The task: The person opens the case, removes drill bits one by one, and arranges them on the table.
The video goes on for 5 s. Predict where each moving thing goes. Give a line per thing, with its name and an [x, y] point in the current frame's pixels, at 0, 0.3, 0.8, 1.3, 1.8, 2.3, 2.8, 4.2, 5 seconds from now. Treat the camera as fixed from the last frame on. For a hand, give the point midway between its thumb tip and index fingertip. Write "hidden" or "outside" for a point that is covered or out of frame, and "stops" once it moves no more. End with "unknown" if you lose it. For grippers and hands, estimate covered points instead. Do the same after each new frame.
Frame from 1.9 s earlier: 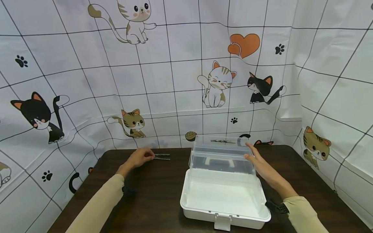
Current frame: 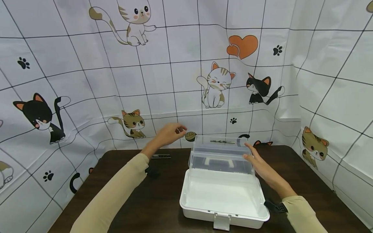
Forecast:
long dark drill bit with silver shank: [222, 142] [222, 142] [222, 142] [222, 142] [222, 142] [223, 142] [224, 142] [213, 135] [177, 139]
left hand: [184, 132] [201, 131] [213, 137] [214, 137] [213, 139] [213, 143] [214, 144] [200, 135] [167, 140]

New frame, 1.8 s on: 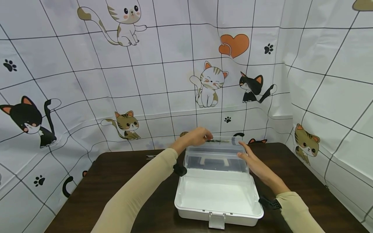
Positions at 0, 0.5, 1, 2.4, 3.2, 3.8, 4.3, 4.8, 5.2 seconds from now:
long dark drill bit with silver shank: [217, 141] [218, 141] [218, 141] [208, 134] [171, 139] [162, 154] [159, 159] stops
left hand: [207, 139] [208, 142] [208, 143] [194, 135] [161, 141] [152, 154] [149, 159] stops

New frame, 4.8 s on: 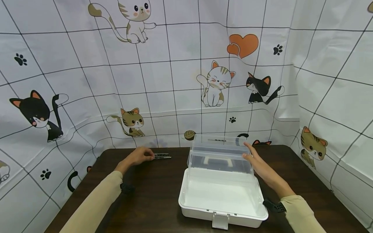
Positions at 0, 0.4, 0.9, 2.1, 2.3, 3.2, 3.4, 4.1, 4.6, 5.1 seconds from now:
short dark twist drill bit: [220, 140] [220, 140] [220, 140] [220, 140] [220, 140] [218, 141] [218, 141] [217, 141] [214, 136] [195, 133]
left hand: [152, 158] [152, 158] [152, 157] [191, 134] [201, 135] [208, 139] [208, 140] [208, 141] [206, 136] [187, 134]

